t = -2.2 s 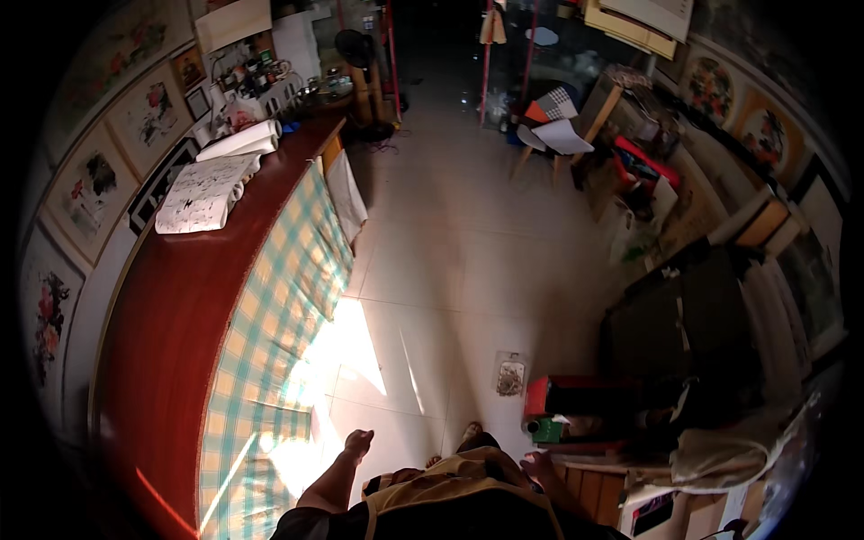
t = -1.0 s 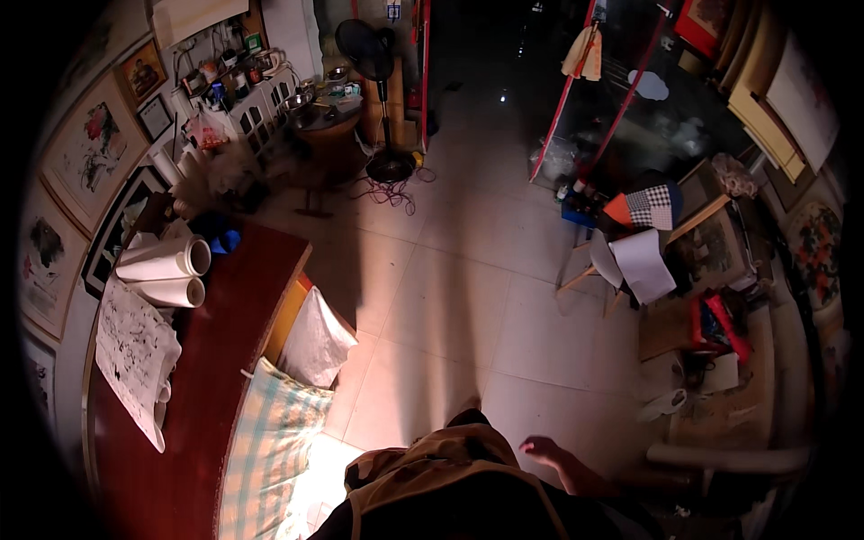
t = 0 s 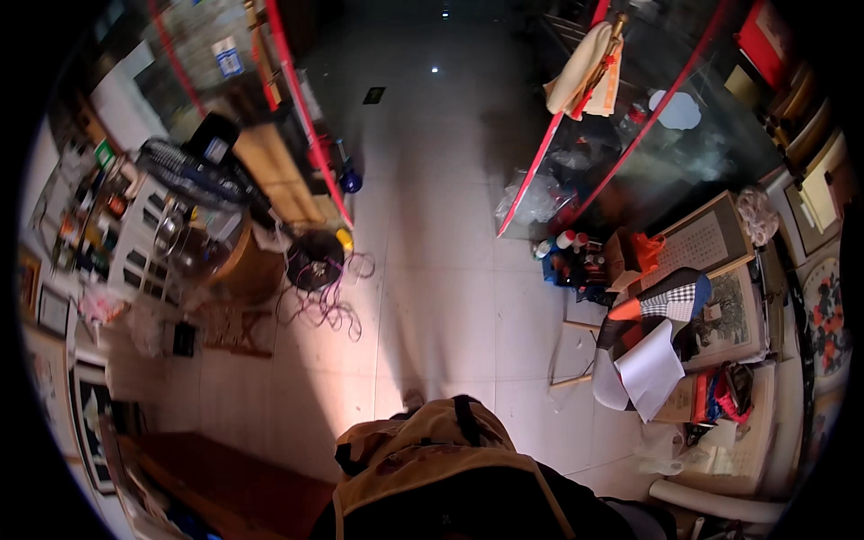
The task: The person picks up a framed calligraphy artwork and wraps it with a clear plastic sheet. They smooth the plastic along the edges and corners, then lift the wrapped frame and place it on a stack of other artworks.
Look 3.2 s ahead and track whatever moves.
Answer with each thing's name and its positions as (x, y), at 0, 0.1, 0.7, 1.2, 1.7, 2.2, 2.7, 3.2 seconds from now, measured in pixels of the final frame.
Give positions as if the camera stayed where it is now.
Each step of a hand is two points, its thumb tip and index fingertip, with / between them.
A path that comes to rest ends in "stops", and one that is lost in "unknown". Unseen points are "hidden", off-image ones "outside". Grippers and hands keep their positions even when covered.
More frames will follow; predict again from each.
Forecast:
left hand: (342, 417)/(348, 426) (337, 352)/(342, 362) (343, 254)/(348, 262) (408, 80)/(412, 89) (467, 45)/(469, 54) (477, 35)/(478, 42) (532, 30)/(532, 36) (552, 36)/(554, 46)
right hand: (515, 414)/(513, 411) (519, 413)/(518, 410) (498, 212)/(501, 212) (491, 142)/(493, 145) (543, 99)/(547, 99) (571, 61)/(577, 59) (570, 65)/(578, 65) (567, 52)/(574, 54)

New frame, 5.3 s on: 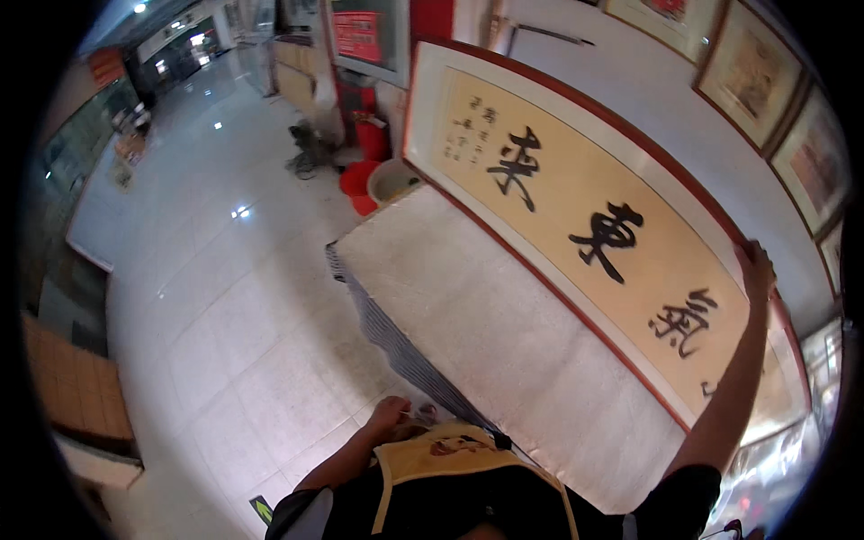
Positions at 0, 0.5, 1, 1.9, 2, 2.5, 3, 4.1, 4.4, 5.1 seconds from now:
wood-framed calligraphy artwork: (628, 256) (644, 269) (647, 274) (689, 302) (682, 302) (671, 296) (668, 289) (684, 297) (709, 320) (706, 316)
left hand: (404, 400)/(406, 405) (393, 393)/(395, 402) (392, 400)/(381, 399) (743, 260)/(753, 233) (746, 264)/(749, 236) (731, 249)/(728, 219) (722, 240)/(723, 212) (732, 265)/(742, 238) (759, 313)/(773, 290) (756, 309)/(771, 286)
right hand: (736, 246)/(748, 244) (718, 242)/(740, 236) (713, 256)/(737, 231) (734, 288)/(759, 260) (757, 311)/(781, 294) (796, 410)/(805, 411) (796, 418)/(803, 418) (794, 404)/(797, 404) (795, 405)/(801, 404) (791, 398)/(796, 396)

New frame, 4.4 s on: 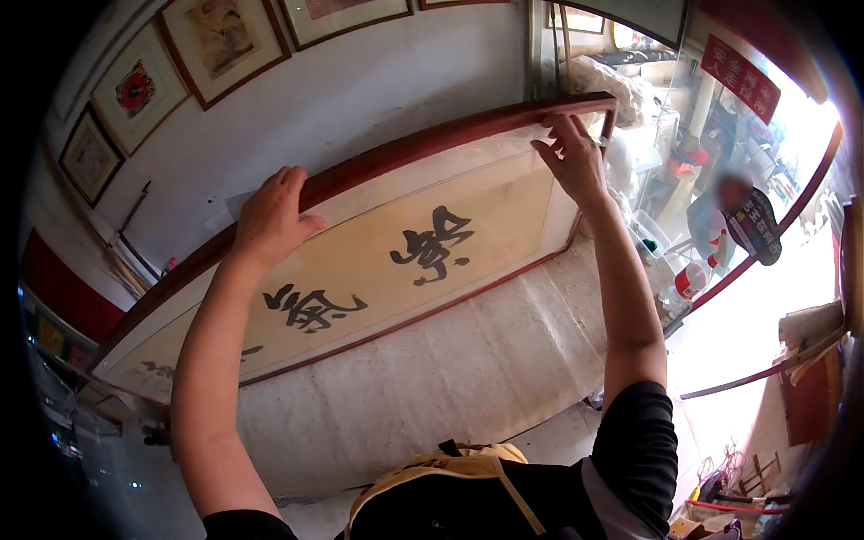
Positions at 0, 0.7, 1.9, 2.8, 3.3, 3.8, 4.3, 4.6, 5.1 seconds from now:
wood-framed calligraphy artwork: (270, 321) (276, 313) (277, 313) (274, 316) (274, 313) (275, 315) (283, 308) (291, 310) (293, 307)
left hand: (316, 219)/(297, 185) (317, 215)/(297, 183) (311, 210)/(296, 182) (312, 207)/(299, 180) (314, 211)/(300, 182) (313, 209)/(301, 180) (407, 170)/(387, 136) (414, 160)/(400, 131) (414, 159)/(399, 131)
right hand: (542, 140)/(547, 127) (519, 150)/(524, 137) (495, 155)/(499, 140) (469, 151)/(472, 146) (465, 143)/(471, 145) (460, 143)/(466, 146) stops

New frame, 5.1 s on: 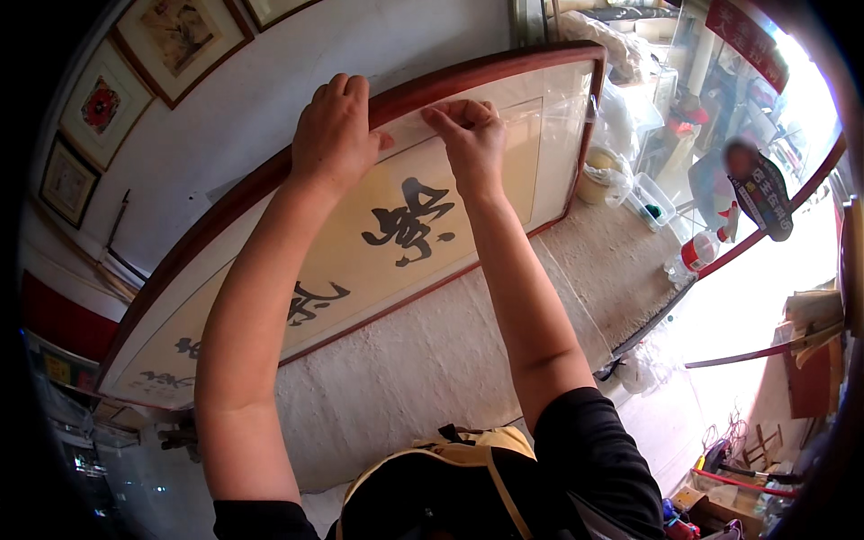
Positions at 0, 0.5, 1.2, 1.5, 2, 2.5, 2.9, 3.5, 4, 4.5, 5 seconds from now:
wood-framed calligraphy artwork: (263, 313) (261, 317) (257, 322) (258, 320) (262, 313) (262, 312) (260, 316) (259, 317) (259, 318) (258, 320) (247, 321)
left hand: (381, 132)/(359, 103) (383, 135)/(361, 102) (384, 137)/(364, 104) (385, 136)/(364, 104) (380, 131)/(358, 101) (382, 133)/(361, 101) (385, 134)/(362, 103) (383, 132)/(361, 103) (386, 135)/(363, 104) (389, 137)/(366, 104) (319, 179)/(293, 148)
right hand: (427, 111)/(435, 115) (429, 128)/(437, 120) (422, 116)/(430, 119) (424, 115)/(429, 118) (419, 114)/(422, 117) (423, 117)/(429, 122) (419, 111)/(431, 114) (424, 121)/(427, 120) (418, 111)/(429, 116) (420, 127)/(424, 119) (397, 131)/(408, 122)

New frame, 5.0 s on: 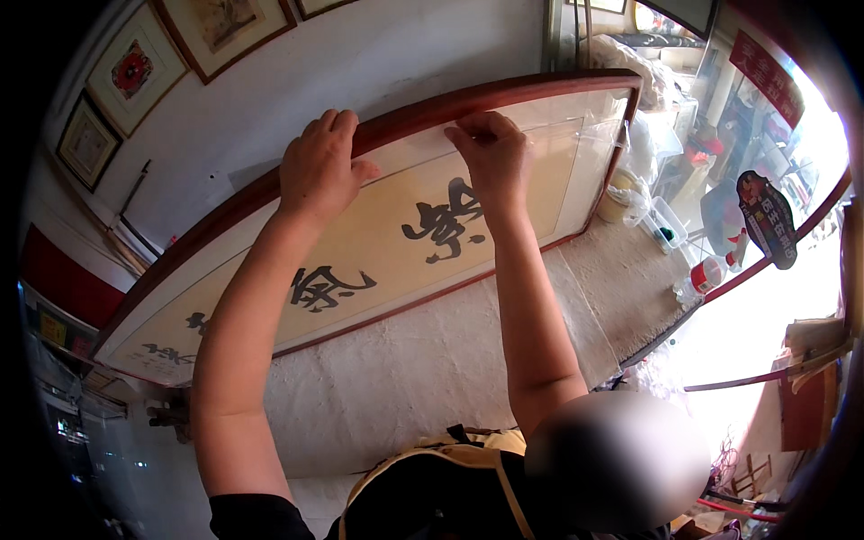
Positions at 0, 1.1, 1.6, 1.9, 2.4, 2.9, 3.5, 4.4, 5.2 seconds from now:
wood-framed calligraphy artwork: (277, 297) (265, 293) (262, 293) (259, 290) (259, 291) (257, 291) (250, 299) (239, 304) (241, 305)
clear plastic film: (425, 227) (405, 228) (384, 232) (370, 233) (353, 242) (352, 243) (327, 255) (284, 283) (257, 297)
left hand: (368, 165)/(347, 131) (338, 174)/(306, 150) (341, 172)/(308, 146) (286, 197)/(264, 165) (253, 214)/(237, 189) (254, 212)/(239, 187) (250, 222)/(234, 191) (199, 256)/(181, 235) (172, 275)/(159, 255)
right hand: (450, 129)/(460, 123) (419, 139)/(425, 131) (383, 164)/(389, 149) (383, 162)/(385, 154) (364, 172)/(360, 166) (343, 184)/(341, 176) (311, 198)/(308, 198) (278, 227)/(273, 219) (237, 232)/(235, 225)

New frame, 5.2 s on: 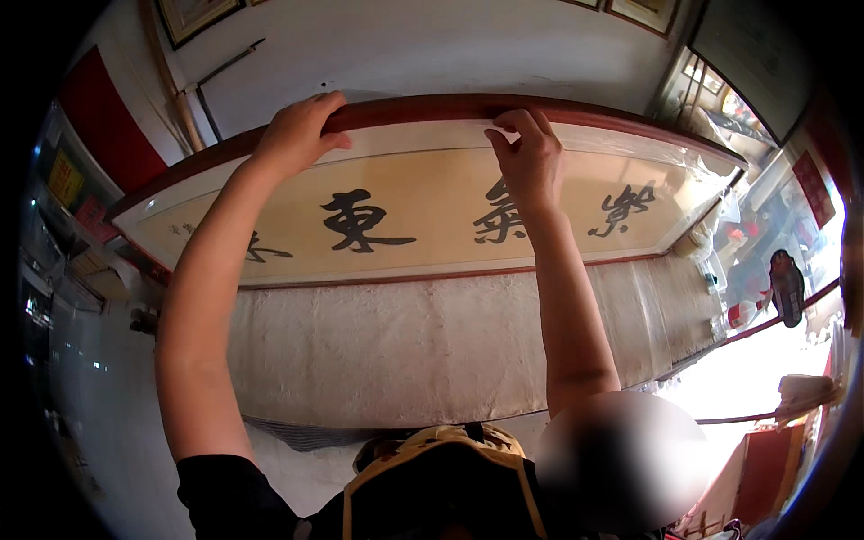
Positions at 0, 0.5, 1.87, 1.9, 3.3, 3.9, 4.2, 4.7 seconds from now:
clear plastic film: (479, 202) (474, 196) (464, 193) (464, 194) (449, 197) (429, 199) stops
left hand: (347, 140)/(338, 111) (345, 139)/(336, 109) (430, 127)/(417, 95) (423, 127)/(411, 94) (396, 128)/(384, 99) (372, 131)/(357, 106) stops
right hand: (492, 132)/(498, 125) (489, 133)/(490, 130) (459, 136)/(463, 122) (459, 135)/(464, 122) (423, 134)/(428, 126) (433, 133)/(439, 127) (422, 134)/(435, 127) (419, 132)/(426, 128)

